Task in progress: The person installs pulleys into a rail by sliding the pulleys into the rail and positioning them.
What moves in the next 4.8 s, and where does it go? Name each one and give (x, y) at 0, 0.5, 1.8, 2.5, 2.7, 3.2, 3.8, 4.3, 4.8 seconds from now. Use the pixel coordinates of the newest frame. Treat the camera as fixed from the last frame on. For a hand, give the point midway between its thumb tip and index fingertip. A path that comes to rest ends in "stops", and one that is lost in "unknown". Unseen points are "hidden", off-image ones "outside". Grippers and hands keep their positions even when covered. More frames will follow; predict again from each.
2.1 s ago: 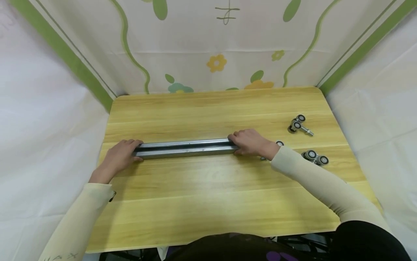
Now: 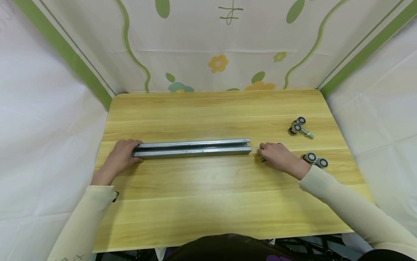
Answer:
four-wheel metal pulley with bolt: (276, 154) (275, 152) (270, 143) (270, 144) (269, 144) (267, 144) (264, 144) (258, 146) (254, 148)
right hand: (264, 159) (267, 156) (275, 138) (274, 139) (273, 139) (274, 139) (270, 140) (265, 143) (259, 145)

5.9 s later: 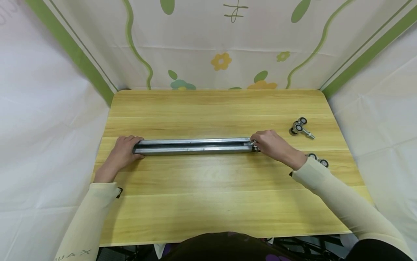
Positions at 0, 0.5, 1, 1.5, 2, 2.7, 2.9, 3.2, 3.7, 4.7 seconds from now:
four-wheel metal pulley with bolt: (251, 145) (246, 144) (244, 144) (239, 144) (234, 144) (223, 145) (221, 145) (216, 144) (205, 145) (186, 145)
right hand: (253, 143) (248, 143) (245, 142) (241, 143) (236, 142) (226, 142) (223, 143) (218, 143) (206, 144) (189, 143)

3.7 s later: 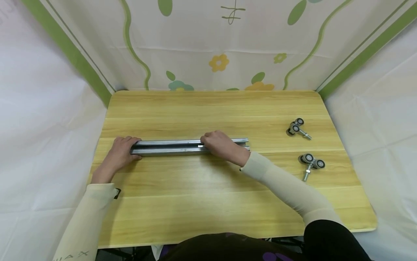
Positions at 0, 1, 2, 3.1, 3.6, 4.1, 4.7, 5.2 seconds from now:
four-wheel metal pulley with bolt: (203, 146) (184, 146) (186, 145) (186, 145) (186, 144) (186, 145) (182, 145) (177, 145)
left hand: (139, 150) (138, 150) (142, 148) (180, 138) (190, 145) (188, 147) (184, 146) (178, 147)
right hand: (204, 144) (187, 144) (203, 143) (223, 147) stops

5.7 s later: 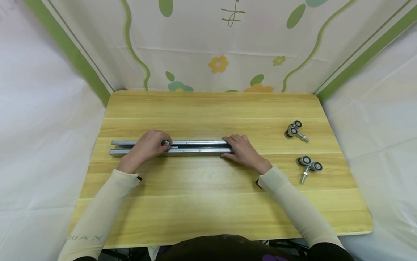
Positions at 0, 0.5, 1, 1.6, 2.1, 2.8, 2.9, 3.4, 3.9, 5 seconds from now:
four-wheel metal pulley with bolt: (168, 145) (159, 145) (151, 145) (142, 145) (133, 146) (124, 146) (123, 146) stops
left hand: (170, 147) (160, 147) (152, 147) (141, 146) (132, 146) (124, 147) (122, 147) (120, 147) (120, 145) (124, 149)

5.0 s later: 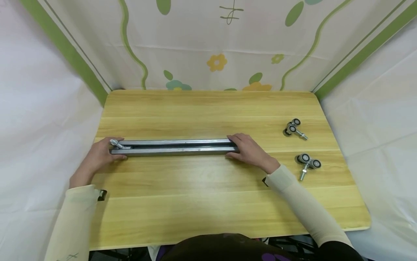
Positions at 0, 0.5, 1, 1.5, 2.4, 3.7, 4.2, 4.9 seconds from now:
right hand: (228, 146) (249, 146) (280, 151) (301, 162) (303, 174) (313, 173) (318, 164) (314, 154)

